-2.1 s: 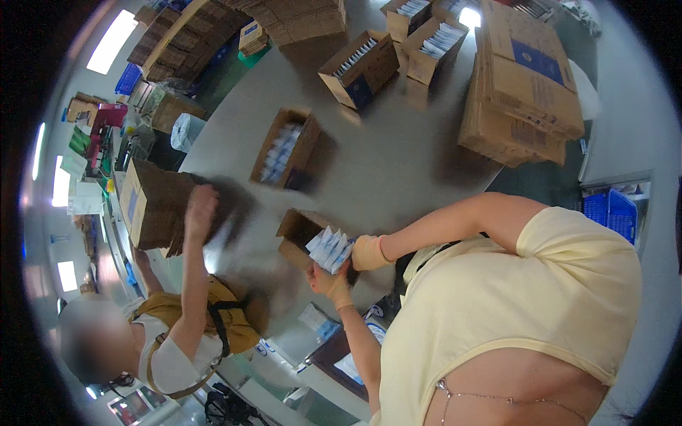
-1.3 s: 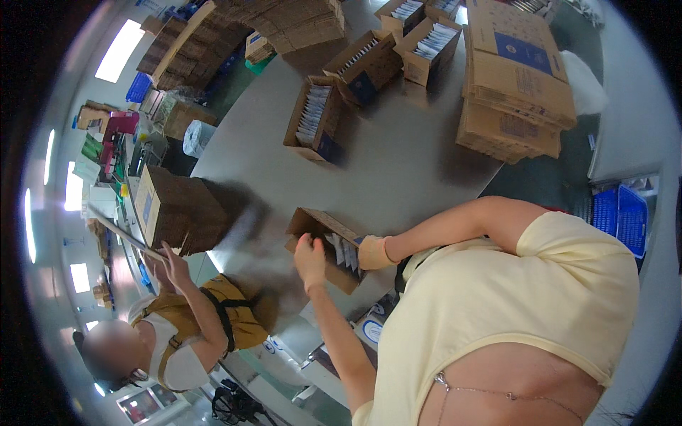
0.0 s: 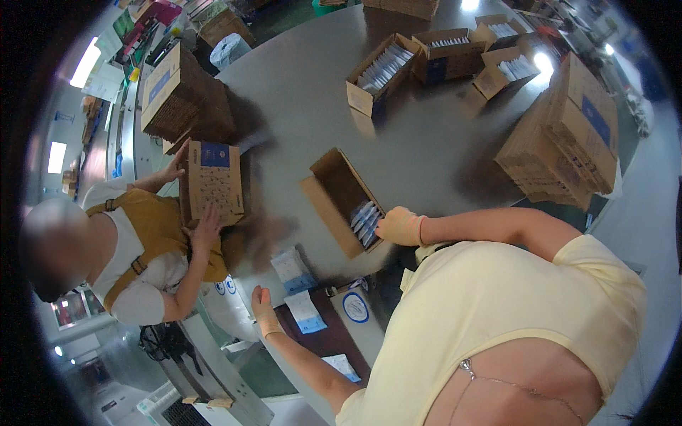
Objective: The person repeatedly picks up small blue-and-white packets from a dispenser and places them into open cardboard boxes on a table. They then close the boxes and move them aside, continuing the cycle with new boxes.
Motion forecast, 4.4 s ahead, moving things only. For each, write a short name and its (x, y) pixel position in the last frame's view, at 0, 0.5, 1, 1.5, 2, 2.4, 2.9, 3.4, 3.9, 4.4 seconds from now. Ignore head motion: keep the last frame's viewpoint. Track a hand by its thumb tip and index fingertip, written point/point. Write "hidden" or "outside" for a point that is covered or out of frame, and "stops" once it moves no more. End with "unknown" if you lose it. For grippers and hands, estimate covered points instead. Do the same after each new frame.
cardboard box with blue label: (345, 202) (349, 196) (345, 198) (346, 193) (352, 194) (352, 195) (349, 197) (347, 194) (354, 191) (410, 151)
bunch of blue-and-white packets: (365, 223) (370, 219) (362, 223) (366, 227) (375, 220) (374, 220) (369, 223) (364, 221) (367, 217) (403, 185)
bunch of blue-and-white packets: (292, 271) (296, 243) (302, 206) (358, 203) (360, 199) (360, 199) (360, 199) (360, 199) (360, 199) (411, 158)
bunch of blue-and-white packets: hidden hidden hidden hidden (353, 397) (340, 366) (291, 264) (306, 202) (366, 160) (434, 119)
left hand: (268, 285)/(260, 281) (331, 235)/(320, 224) (303, 207)/(304, 195) (356, 179)/(346, 171) (330, 278)/(320, 271) (339, 367)/(329, 367) (301, 269)/(290, 264) (307, 209)/(298, 200) (346, 189)/(314, 164) (354, 135)/(330, 128)
right hand: (395, 234)/(388, 232) (392, 236)/(388, 233) (389, 235)/(386, 233) (389, 233)/(386, 231) (398, 223)/(392, 222) (399, 222)/(393, 221) (397, 226)/(391, 225) (396, 231)/(389, 226) (390, 232)/(387, 230) (414, 210)/(416, 206)

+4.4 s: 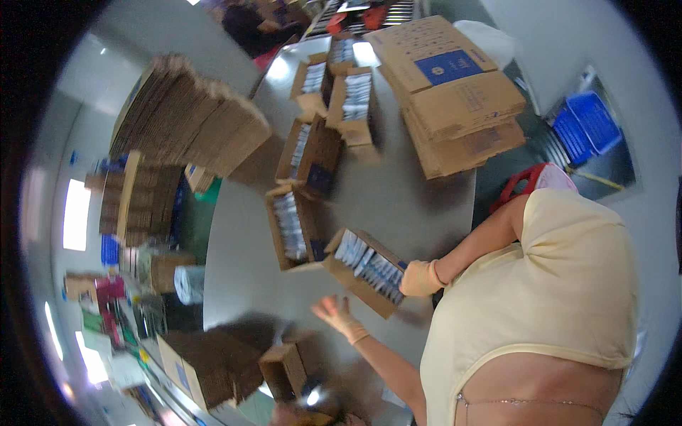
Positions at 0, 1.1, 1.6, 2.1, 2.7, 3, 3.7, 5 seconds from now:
cardboard box with blue label: (368, 271) (340, 105) stops
cardboard box with blue label: (448, 70) (448, 70) (435, 76) (337, 106) (380, 320) (376, 305) (387, 296) (371, 314)
left hand: (327, 302)/(310, 309) (346, 196)/(348, 193) (412, 90)/(398, 94) (325, 187)/(310, 177) (375, 328)/(372, 333) (370, 312)/(363, 315) (392, 316)/(398, 311) (408, 337)/(397, 341)
right hand: (417, 291)/(415, 287) (310, 201)/(301, 174) (471, 88)/(492, 88) (401, 138)/(410, 91) (413, 301)/(405, 297) (401, 292)/(383, 295) (432, 275)/(431, 274) (422, 300)/(419, 296)

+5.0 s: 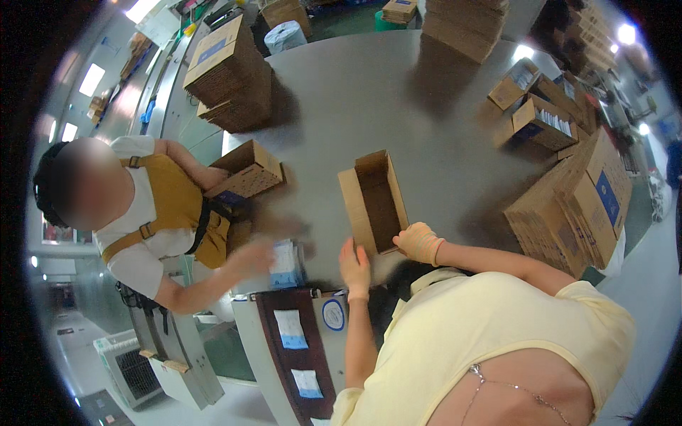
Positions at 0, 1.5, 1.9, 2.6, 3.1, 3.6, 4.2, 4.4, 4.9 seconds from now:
cardboard box with blue label: (375, 202) (374, 200) (373, 200) (373, 200) (374, 199) (375, 205) (369, 215) (365, 207) (367, 208)
bunch of blue-and-white packets: hidden hidden hidden hidden hidden hidden outside outside (302, 379)
left hand: (359, 249)/(348, 240) (349, 291)/(344, 290) (349, 291)/(344, 291) (349, 291)/(344, 291) (349, 290)/(344, 291) (349, 291)/(344, 290) (352, 290)/(347, 286) (344, 296)/(337, 289) (309, 381)/(293, 378)

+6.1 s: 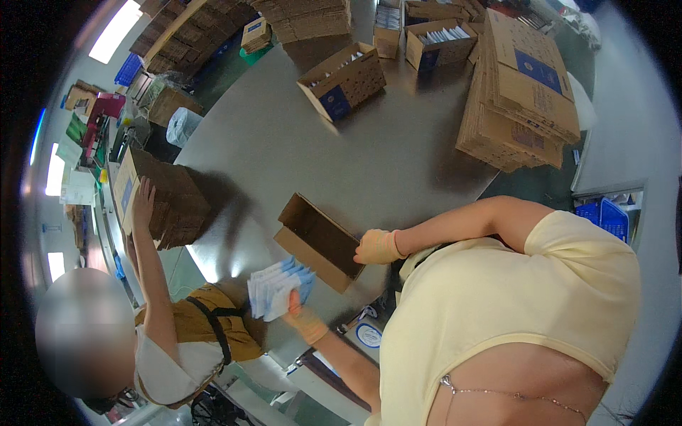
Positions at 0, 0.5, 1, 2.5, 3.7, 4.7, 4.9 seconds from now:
bunch of blue-and-white packets: (279, 289) (357, 238) (362, 243) (316, 275) (349, 249) (317, 282) (313, 281)
bunch of blue-and-white packets: hidden (313, 311) (313, 311) (305, 314) (326, 234) stops
bunch of blue-and-white packets: hidden hidden hidden hidden hidden (402, 400) (351, 386)
left hand: (295, 284)/(283, 276) (334, 254)/(311, 254) (330, 262)/(303, 248) (310, 311)/(300, 311) (312, 217)/(300, 209) (407, 406)/(392, 409) (355, 390)/(353, 393)
right hand: (377, 256)/(369, 255) (364, 266)/(361, 264) (372, 266)/(367, 265) (375, 253)/(368, 253) (365, 260)/(362, 258) (368, 242)/(359, 241) (367, 244)/(358, 243)

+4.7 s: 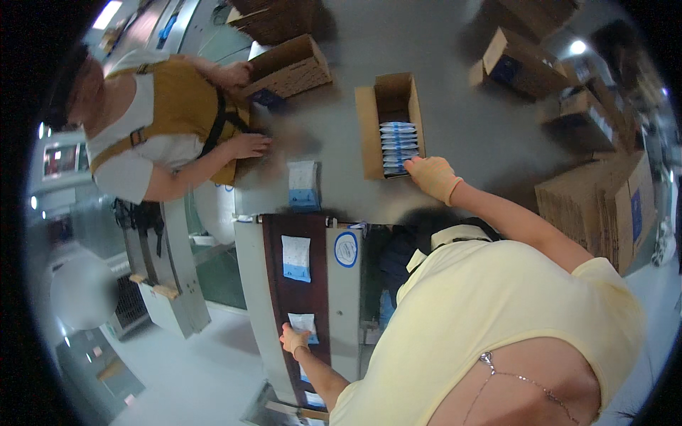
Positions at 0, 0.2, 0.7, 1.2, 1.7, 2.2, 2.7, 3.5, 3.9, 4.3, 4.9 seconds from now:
cardboard box with blue label: (390, 127) (388, 126) (383, 131) (377, 129) (383, 128) (481, 115) (580, 111) (572, 108) stops
cardboard box with blue label: (633, 213) (633, 213) (633, 213) (633, 213) (633, 213) (633, 213) (633, 213) (637, 216) (576, 99) (419, 142) (422, 123)
bunch of blue-and-white packets: (400, 160) (396, 161) (392, 164) (388, 158) (393, 159) (477, 137) hidden hidden hidden hidden hidden
bunch of blue-and-white packets: (397, 135) (397, 135) (397, 135) (397, 135) (397, 135) (495, 125) hidden hidden hidden hidden hidden
bunch of blue-and-white packets: (304, 327) (278, 280) (305, 183) (313, 119) (392, 107) (500, 110) hidden hidden hidden hidden hidden
left hand: (303, 336)/(289, 328) (278, 286)/(272, 286) (309, 189)/(304, 184) (329, 128)/(313, 111) (379, 121)/(362, 86) (434, 126)/(425, 113) (408, 168)/(408, 159) (635, 194)/(632, 172) (507, 94)/(515, 102) (379, 142)/(368, 139) (418, 145)/(416, 134)
right hand: (419, 176)/(412, 169) (417, 177)/(411, 169) (415, 181)/(409, 175) (409, 182)/(403, 173) (405, 182)/(403, 175) (471, 162)/(476, 164) (565, 123)/(583, 122) (618, 238)/(624, 259) (560, 135)/(581, 134) (446, 188)/(439, 174) (462, 159)/(472, 131)

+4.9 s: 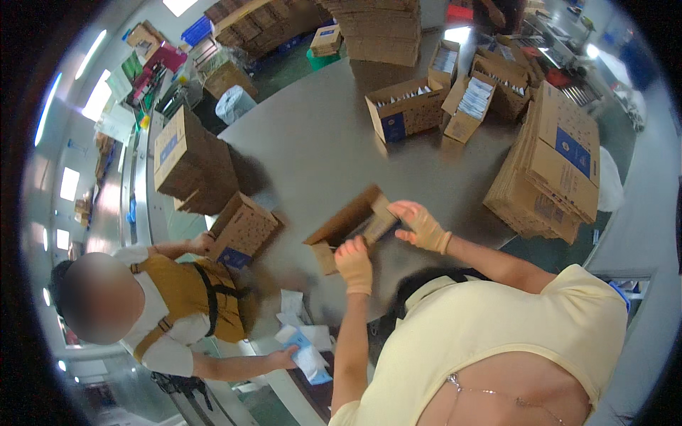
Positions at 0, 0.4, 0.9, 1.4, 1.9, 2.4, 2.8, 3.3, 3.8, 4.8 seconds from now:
cardboard box with blue label: (352, 229) (381, 238) (379, 236) (373, 237) (363, 228) (335, 233) (322, 238) (341, 240) (370, 262) (372, 253)
bunch of blue-and-white packets: hidden (344, 376) (344, 376) (353, 361) (386, 398) (475, 357) (613, 332) hidden hidden hidden
left hand: (363, 245)/(357, 237) (369, 251)/(371, 247) (373, 267)/(361, 267) (372, 365)/(355, 369) (388, 399)/(387, 389) (480, 355)/(476, 348) (575, 336)/(577, 333) (364, 345)/(359, 344) (361, 277)/(355, 282) (318, 361)/(323, 363)
right hand: (399, 237)/(393, 209) (430, 265)/(409, 240) (422, 261)/(419, 259) (419, 263)/(413, 256) (407, 252)/(402, 245) (372, 241)/(361, 231) (355, 241)/(341, 231) (381, 257)/(374, 247) (414, 287)/(413, 279) (416, 277)/(413, 276)

